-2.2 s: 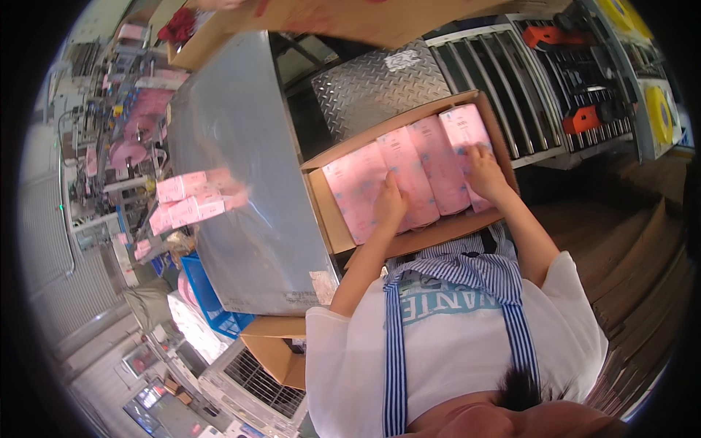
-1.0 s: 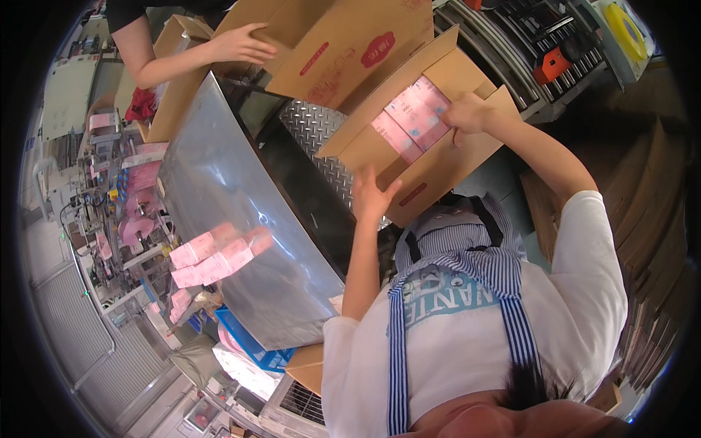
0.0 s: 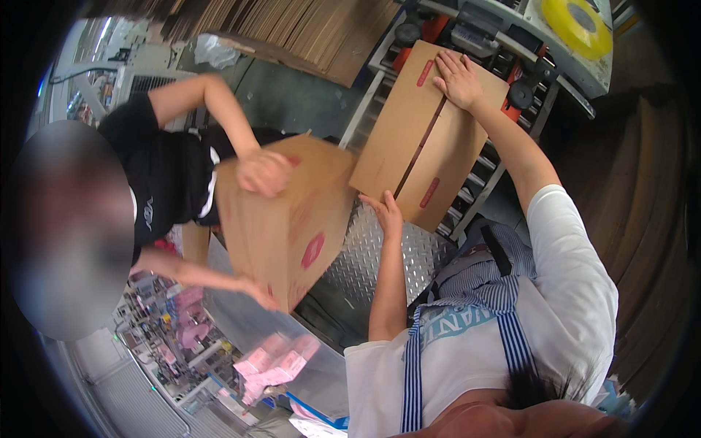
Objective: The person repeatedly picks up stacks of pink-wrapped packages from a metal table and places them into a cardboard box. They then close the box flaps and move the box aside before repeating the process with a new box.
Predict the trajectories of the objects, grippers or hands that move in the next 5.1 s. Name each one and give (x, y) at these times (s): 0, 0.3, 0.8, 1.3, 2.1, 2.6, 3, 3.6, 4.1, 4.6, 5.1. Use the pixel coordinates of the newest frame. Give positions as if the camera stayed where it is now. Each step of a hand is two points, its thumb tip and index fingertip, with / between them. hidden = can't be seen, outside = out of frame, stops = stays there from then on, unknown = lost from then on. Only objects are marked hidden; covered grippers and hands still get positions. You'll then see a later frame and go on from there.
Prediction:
cardboard box: (429, 137) (443, 107) (457, 76) (478, 90) hidden hidden hidden hidden hidden hidden hidden
cardboard box: hidden hidden hidden hidden hidden (517, 333) (388, 297) (363, 298) (409, 322) (383, 319) (377, 309)
left hand: (386, 191)/(357, 198) (401, 157)/(373, 161) (438, 198)/(425, 185) (412, 288)/(407, 284) (438, 253)/(433, 235) (373, 346)/(362, 349) (343, 352)/(338, 349) (310, 328)/(306, 326) (383, 323)/(385, 317) (380, 337)/(366, 323) (324, 344)/(314, 342)
right hand: (437, 79)/(440, 56) (440, 119)/(437, 88) (476, 130)/(472, 105) (546, 192)/(565, 159) outside outside (460, 301)/(477, 319) (406, 332)/(407, 330) (473, 300)/(484, 298) (376, 303)/(361, 301) (456, 220)/(455, 210)

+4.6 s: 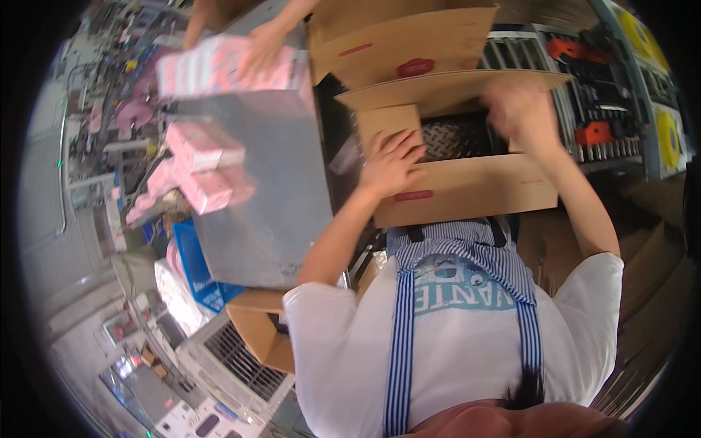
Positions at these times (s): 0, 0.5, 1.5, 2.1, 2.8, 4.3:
cardboard box: (455, 151) (418, 155) (479, 159) (429, 117) (415, 112) (415, 112)
single pink package: (346, 155) (346, 155) (346, 155) (348, 156) (349, 156) (377, 217)
left hand: (422, 174)/(422, 147) (320, 152)/(304, 146) (390, 195)/(371, 166) (315, 187)/(315, 178) (354, 167)/(349, 167) (363, 190)/(356, 186)
right hand: (503, 112)/(495, 97) (534, 146)/(530, 144) (568, 159)/(570, 153) (515, 88)/(523, 83) (431, 191)/(418, 176) (425, 192)/(414, 178)

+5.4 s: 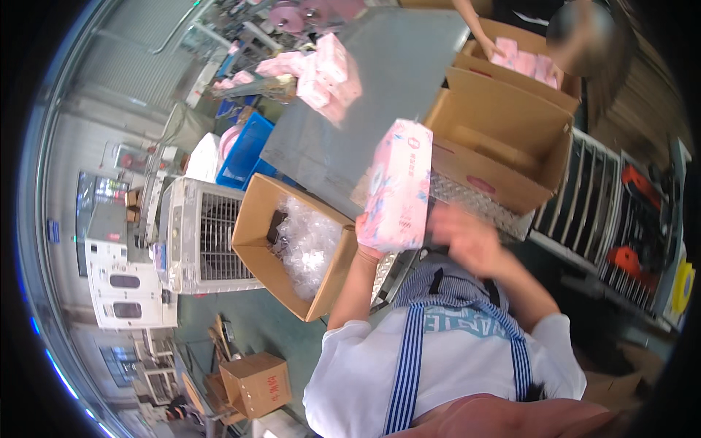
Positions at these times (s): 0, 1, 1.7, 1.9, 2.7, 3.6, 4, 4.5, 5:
single pink package: (396, 186) (397, 113) (467, 159) (461, 149) hidden hidden hidden (456, 126) (456, 126)
bunch of four pink packages: hidden hidden hidden (344, 102) (338, 149) (367, 137) (393, 142) (508, 180) (499, 193)
left hand: (372, 211)/(398, 195) (364, 114)/(388, 108) (418, 133)/(418, 124) (362, 106)/(357, 85) (336, 141)/(306, 140) (324, 158)/(325, 169) (321, 129)/(336, 140) (467, 142)/(466, 145) (471, 187)/(466, 183)
right hand: (455, 243)/(441, 224) (368, 154)/(356, 131) (457, 151)/(480, 153) (438, 162)/(443, 167) (327, 77)/(325, 67) (371, 84)/(371, 72) (430, 94)/(433, 106) (551, 171)/(555, 174) (502, 214)/(509, 215)

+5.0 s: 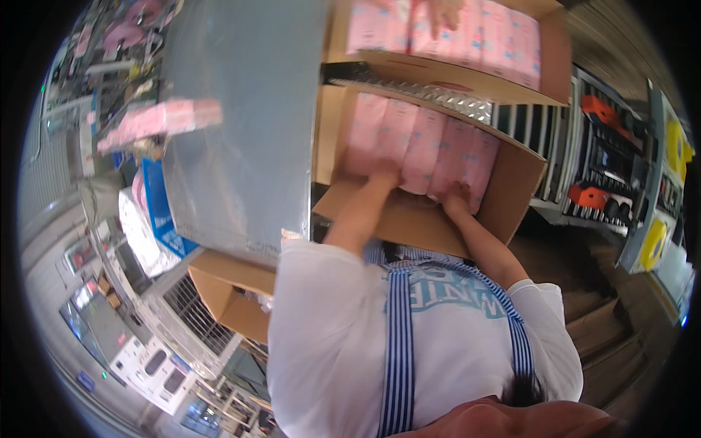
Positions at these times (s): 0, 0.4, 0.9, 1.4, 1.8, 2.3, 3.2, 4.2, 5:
bunch of four pink packages: (436, 153) (419, 154) (438, 160) stops
small clear plastic bag: hidden hidden (271, 284) (255, 278) (349, 199) hidden hidden hidden hidden
pair of pink packages: hidden hidden hidden hidden hidden (191, 128) (178, 138) (237, 144) (385, 147)
left hand: (402, 174)/(394, 165) (346, 178)/(340, 168) (272, 280)/(270, 282) (260, 280)/(260, 278) (329, 207)/(331, 199) (272, 248)/(268, 243) (198, 151)/(175, 158) (269, 189)/(249, 165) (362, 162)/(360, 143)
right hand: (445, 189)/(453, 184) (392, 189)/(394, 185) (388, 212)/(381, 197) (338, 225)/(324, 207) (385, 172)/(380, 156) (411, 185)/(412, 180) (418, 173)/(418, 168) (287, 160)/(281, 119) (406, 172)/(415, 149)

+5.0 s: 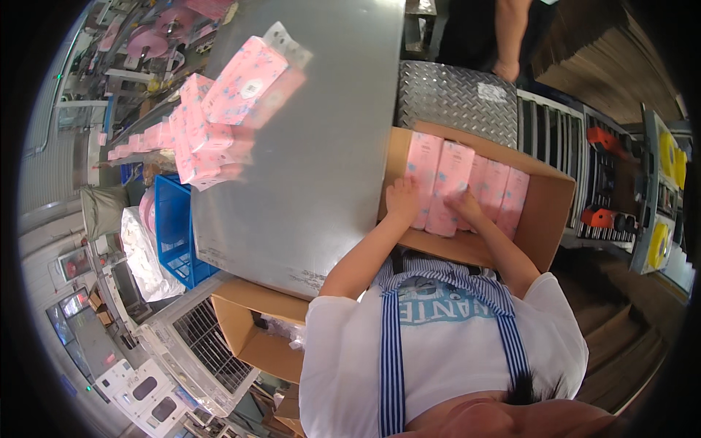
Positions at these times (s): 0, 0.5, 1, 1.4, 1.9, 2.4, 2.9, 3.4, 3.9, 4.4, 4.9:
cardboard box: (476, 203) (476, 203) (476, 203) (476, 203) (476, 203) (476, 203) (476, 203) (476, 203) (506, 191) (521, 189) (532, 198)
bunch of three pink packages: (225, 109) (225, 113) (224, 108) (253, 135) (305, 163) (369, 211) (528, 224) (587, 219) (587, 219) (587, 219) hidden
left hand: (414, 198)/(412, 180) (272, 83)/(254, 53) (218, 124)/(192, 142) (280, 162)/(238, 159) (267, 172)/(282, 167) (301, 211)/(322, 188) (468, 185)/(467, 184) (451, 204)/(447, 190) (402, 175)/(390, 161) (473, 197)/(467, 175) (461, 190)/(450, 180)
right hand: (449, 208)/(456, 187) (435, 166)/(430, 143) (294, 93)/(292, 56) (313, 138)/(309, 98) (354, 97)/(343, 106) (462, 180)/(451, 160) (543, 227)/(551, 217) (530, 213)/(542, 198) (560, 212)/(565, 207) (529, 213)/(538, 195) (545, 202)/(551, 195)

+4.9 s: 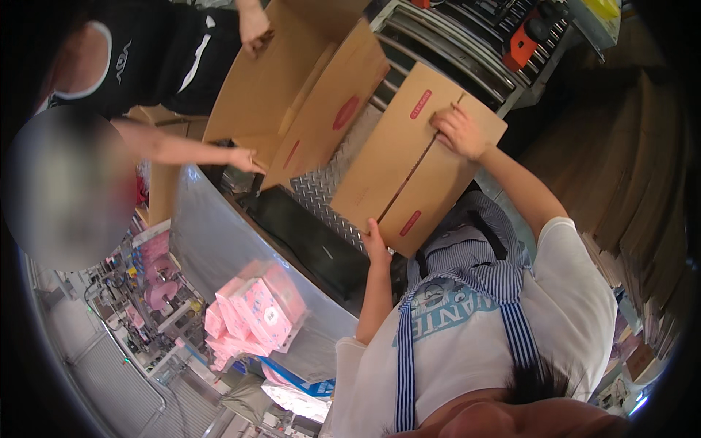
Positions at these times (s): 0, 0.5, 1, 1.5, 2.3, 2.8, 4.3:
cardboard box: (418, 159) (448, 36) (474, 5) outside hidden hidden hidden
left hand: (374, 218)/(365, 214) (400, 86)/(382, 91) (444, 47)/(428, 52) (425, 184)/(417, 183) (406, 207)/(401, 196) (437, 170)/(435, 166) (327, 269)/(316, 260)
right hand: (439, 137)/(435, 125) (465, 9)/(466, 2) (471, 71)/(473, 44) (491, 34)/(495, 17) unknown

